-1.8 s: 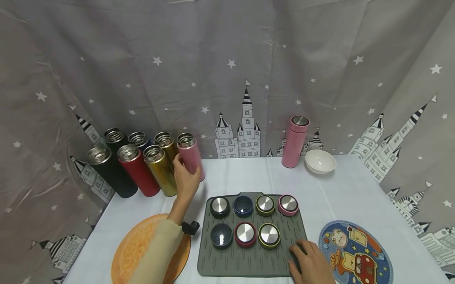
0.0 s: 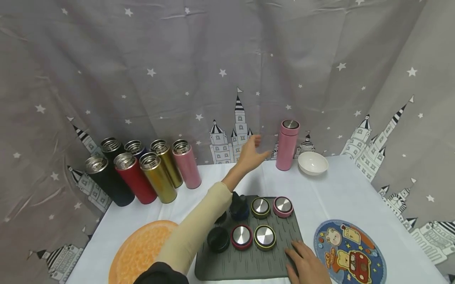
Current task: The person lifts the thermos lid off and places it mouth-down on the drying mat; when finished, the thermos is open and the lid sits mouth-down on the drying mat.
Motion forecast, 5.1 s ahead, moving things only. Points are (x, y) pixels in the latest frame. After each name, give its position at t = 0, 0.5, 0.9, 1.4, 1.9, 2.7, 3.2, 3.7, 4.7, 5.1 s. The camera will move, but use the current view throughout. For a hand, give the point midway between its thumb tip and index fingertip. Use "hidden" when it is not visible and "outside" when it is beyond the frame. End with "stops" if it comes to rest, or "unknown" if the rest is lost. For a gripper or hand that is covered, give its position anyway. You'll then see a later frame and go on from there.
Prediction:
pink thermos body: (287, 150) (287, 150) (287, 150) (286, 149) (286, 153) (291, 162) (272, 168) (261, 202) (232, 242) (231, 254)
pink thermos lid with steel top: (290, 127) (290, 127) (290, 127) (290, 127) (291, 134) (302, 140) (287, 157) (283, 197) (276, 242) (277, 256)
left hand: (256, 144) (267, 140) (273, 138) (276, 136) (283, 142) (292, 149) (277, 166) (268, 200) (259, 243) (258, 256)
right hand: (275, 258) (276, 257) (276, 256) (276, 256) (276, 256) (275, 256) (275, 257) (275, 259) (279, 237) (260, 248)

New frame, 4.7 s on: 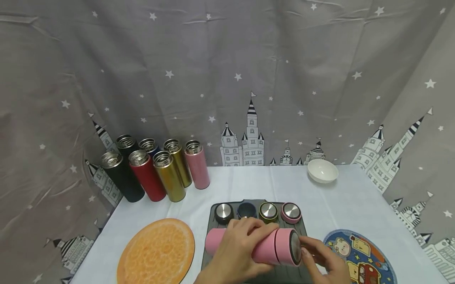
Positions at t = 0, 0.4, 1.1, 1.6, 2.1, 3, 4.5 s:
pink thermos body: (242, 244) (240, 255) (238, 257) (239, 274) (242, 277) (230, 268) (234, 270)
pink thermos lid with steel top: (288, 246) (287, 260) (287, 264) (283, 274) (277, 273) (276, 269) (276, 264)
left hand: (269, 246) (267, 259) (263, 258) (262, 272) (259, 272) (253, 266) (254, 265)
right hand: (289, 242) (269, 251) (267, 253) (264, 268) (257, 276) (258, 263) (260, 251)

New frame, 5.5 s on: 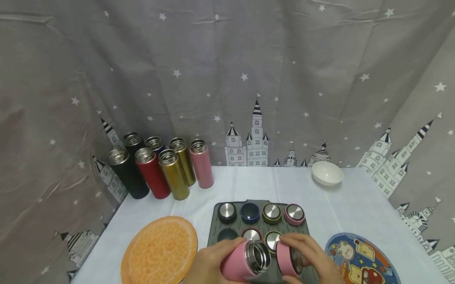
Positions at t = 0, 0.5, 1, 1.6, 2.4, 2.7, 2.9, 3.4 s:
pink thermos body: (236, 264) (214, 237) (193, 219) (188, 196) (195, 178) stops
pink thermos lid with steel top: (289, 260) (299, 248) (308, 244) (303, 245) stops
left hand: (243, 258) (216, 231) (193, 213) (184, 191) (187, 170) (187, 169) stops
right hand: (271, 255) (284, 245) (293, 241) (288, 243) stops

